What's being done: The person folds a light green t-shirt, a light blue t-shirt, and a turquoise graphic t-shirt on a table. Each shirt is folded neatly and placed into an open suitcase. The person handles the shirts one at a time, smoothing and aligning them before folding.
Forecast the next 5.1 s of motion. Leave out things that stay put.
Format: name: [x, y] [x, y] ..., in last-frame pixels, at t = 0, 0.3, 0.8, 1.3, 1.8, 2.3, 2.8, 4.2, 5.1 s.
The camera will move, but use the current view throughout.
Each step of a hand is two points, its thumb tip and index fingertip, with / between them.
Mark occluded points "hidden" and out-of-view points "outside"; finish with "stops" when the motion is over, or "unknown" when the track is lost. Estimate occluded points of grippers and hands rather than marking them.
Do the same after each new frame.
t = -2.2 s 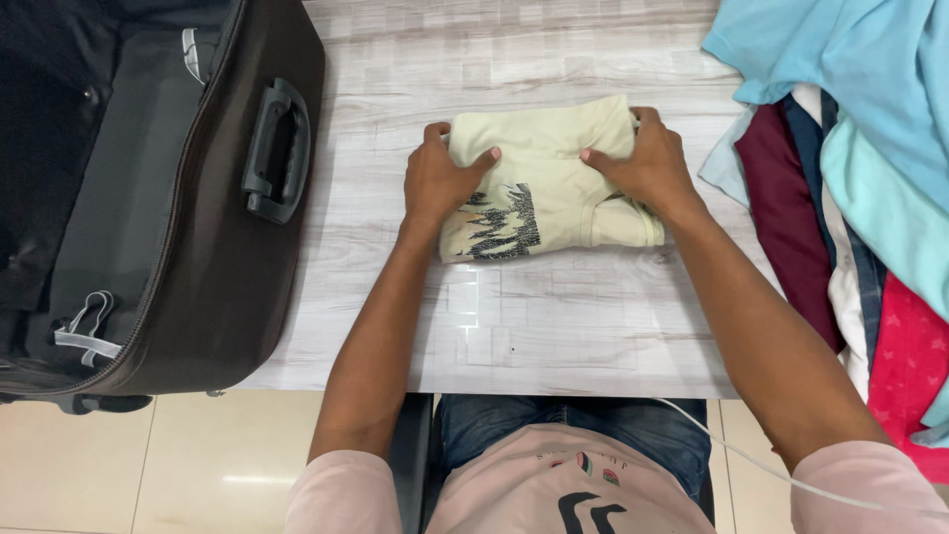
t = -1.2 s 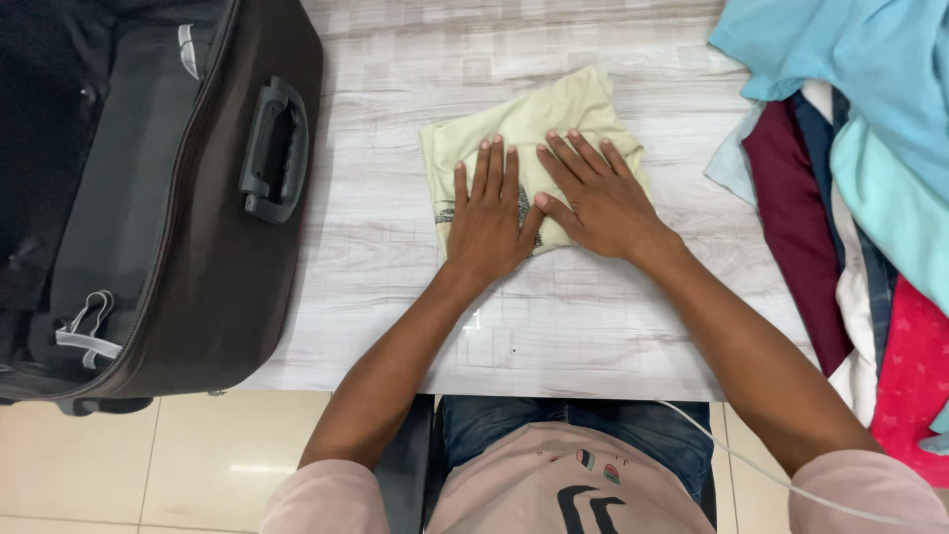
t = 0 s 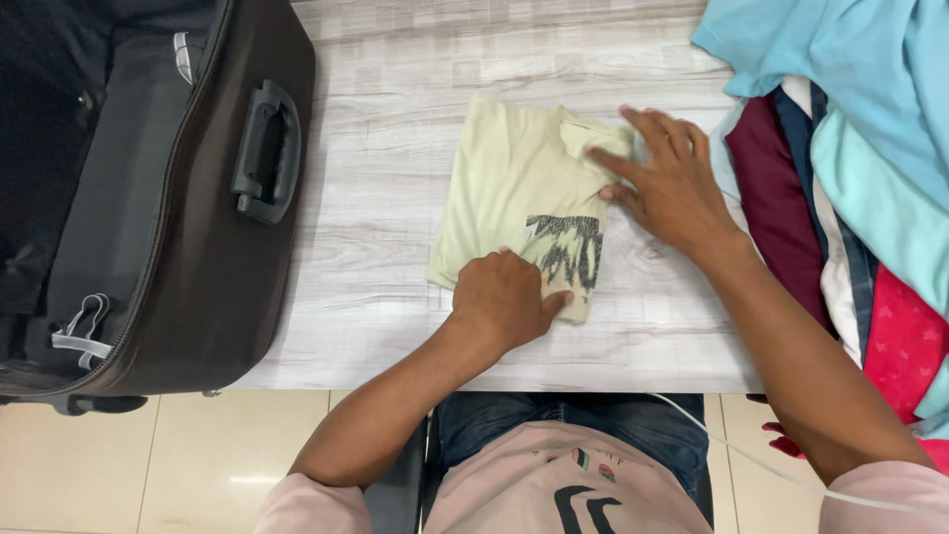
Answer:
light green printed t-shirt: [526, 205] [543, 216] [544, 198] [558, 209] [572, 96] [576, 251] [575, 212] [523, 214] [429, 182]
open dark suitcase: [126, 190] [126, 190] [126, 190] [126, 190] [126, 190] [126, 190] [126, 190] [109, 195] [103, 254]
left hand: [569, 301]/[514, 296] [513, 200]/[458, 205] [502, 158]/[494, 151] [514, 204]/[469, 174] [495, 106]/[407, 25] [520, 304]/[536, 236] [511, 186]/[494, 178] [280, 171]/[251, 112] [394, 211]/[379, 194]
right hand: [599, 200]/[594, 156] [596, 181]/[629, 176] [589, 161]/[616, 147] [606, 218]/[634, 164] [643, 133]/[665, 73] [651, 308]/[621, 285] [635, 190]/[668, 157] [526, 268]/[504, 208] [483, 149]/[486, 133]

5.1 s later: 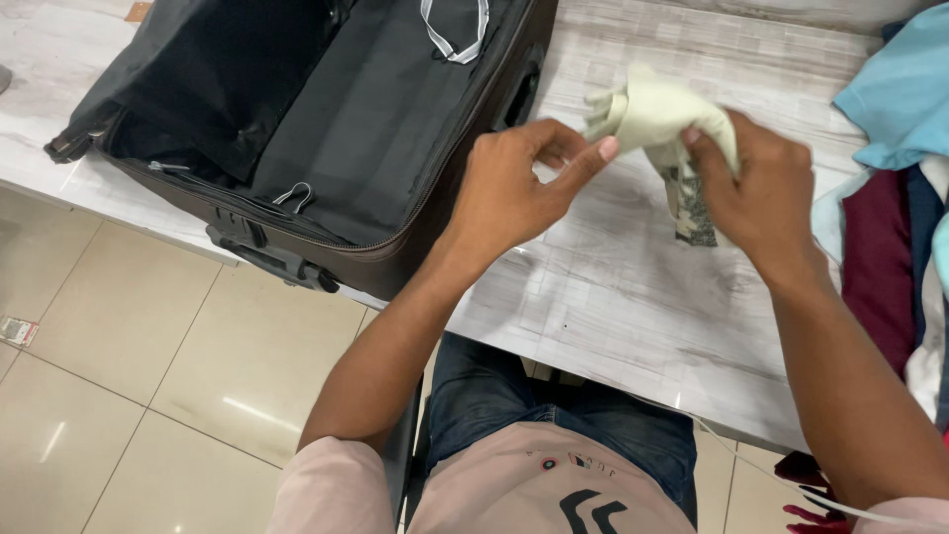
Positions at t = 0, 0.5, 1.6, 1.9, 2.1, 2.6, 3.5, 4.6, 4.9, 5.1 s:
light green printed t-shirt: [675, 133] [217, 45] [360, 225] [345, 183] stops
light blue t-shirt: [902, 96] [902, 96] [902, 96] [902, 96] [902, 96] [902, 96] outside [769, 225] [746, 222] [738, 219]
open dark suitcase: [341, 104] [341, 104] [341, 104] [341, 104] [305, 83] [323, 68] [341, 77] [351, 59] stops
left hand: [596, 158]/[567, 142] outside [320, 214]/[338, 192] [360, 154]/[350, 163] [411, 198]/[380, 153] [430, 152]/[434, 92] [559, 132]/[548, 68] [561, 101]/[567, 101] [563, 104]/[539, 91] [561, 140]/[562, 90]
right hand: [691, 128]/[690, 115] [325, 167]/outside [346, 221]/[354, 210] [429, 88]/[471, 44] [454, 139]/[509, 70] [452, 148]/[487, 63] outside [776, 241]/[816, 199] [675, 280]/[704, 212] [672, 277]/[664, 229]

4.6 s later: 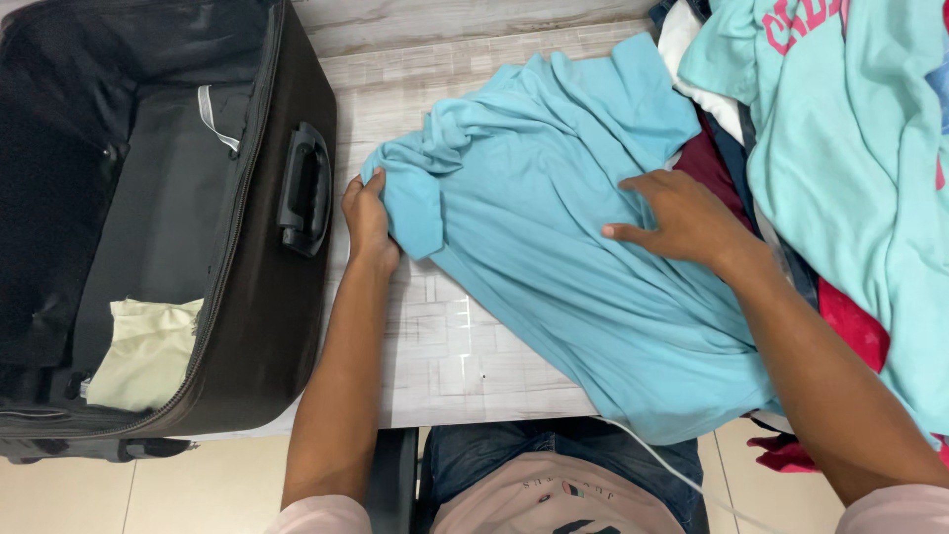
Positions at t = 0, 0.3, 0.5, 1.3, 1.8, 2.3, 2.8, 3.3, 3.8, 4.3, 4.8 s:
light blue t-shirt: [578, 230] [558, 235] [545, 238] [569, 249] [589, 225] [503, 179] [515, 207] [527, 213] [529, 239] [536, 237] [520, 253]
left hand: [382, 172]/[392, 168] [381, 176]/[358, 170] [394, 207]/[374, 165] [466, 200]/[477, 183] [466, 226]/[475, 175] [333, 40]/[307, 19] [473, 199]/[429, 168] [450, 219]/[411, 159] [469, 304]/[451, 223] [431, 267]/[406, 209] [461, 218]/[438, 207]
right hand: [606, 232]/[625, 183] [538, 297]/[541, 226] [526, 300]/[512, 255] [468, 253]/[492, 177] [630, 174]/[576, 98] [691, 20]/[705, 2] [581, 249]/[611, 193] [682, 251]/[693, 210] [572, 150]/[591, 106] [722, 26]/[723, 42] [568, 164]/[557, 178]

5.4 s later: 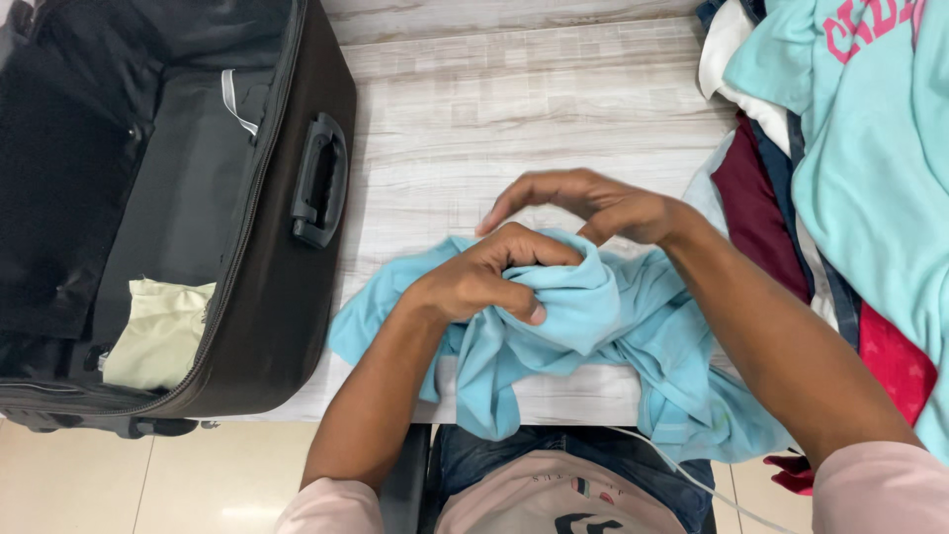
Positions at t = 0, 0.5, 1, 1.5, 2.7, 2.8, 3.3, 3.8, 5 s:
light blue t-shirt: [564, 311] [535, 270] [541, 237] [544, 222] [545, 227] [546, 227] [549, 223] [549, 228] [563, 232]
open dark suitcase: [160, 199] [160, 199] [160, 199] [160, 199] [160, 199] [160, 199] [160, 199] [174, 182] [186, 158]
left hand: [526, 319]/[577, 290] [301, 208]/[342, 157] unknown
right hand: [590, 256]/[530, 216] [758, 314]/[681, 252] unknown

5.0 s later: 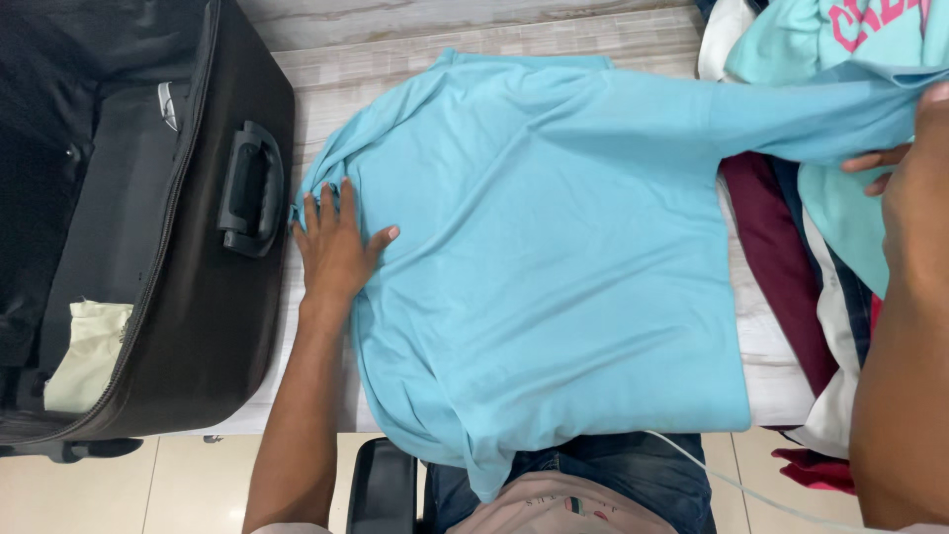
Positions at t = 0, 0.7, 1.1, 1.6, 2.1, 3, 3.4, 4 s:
light blue t-shirt: [541, 252] [553, 244] [554, 231] [558, 224] [561, 250] [565, 253] [565, 265] [542, 263]
left hand: [400, 231]/[347, 176] [560, 75]/[576, 32] [584, 8]/[573, 9] outside/[659, 63] outside unknown
right hand: [924, 92]/[884, 117] [805, 124]/[808, 112] [804, 129]/[810, 116] [820, 0]/outside [648, 173]/[717, 107] [692, 417]/[724, 386] [753, 450]/[793, 458] outside

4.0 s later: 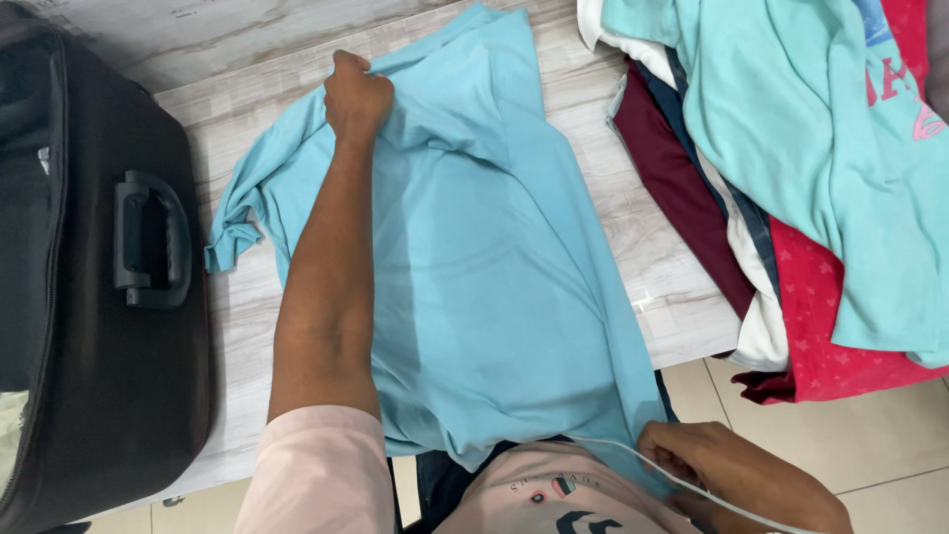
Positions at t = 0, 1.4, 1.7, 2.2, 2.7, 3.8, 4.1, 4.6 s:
light blue t-shirt: [467, 252] [480, 221] [496, 221] [481, 233] [460, 251] [461, 207] [451, 221] [453, 235]
left hand: [376, 81]/[361, 71] [516, 38]/outside [478, 43]/[421, 15] [398, 66]/[350, 31] [350, 221]/[277, 192] [256, 279]/[242, 258] [227, 285]/[233, 254] [216, 278]/[221, 264]
right hand: [677, 498]/[666, 475] [649, 332]/[666, 305] [714, 275]/[731, 275] [717, 255]/[748, 253] [552, 205]/[560, 185] [467, 185]/[462, 167] [438, 359]/[442, 340] [455, 425]/[470, 409]

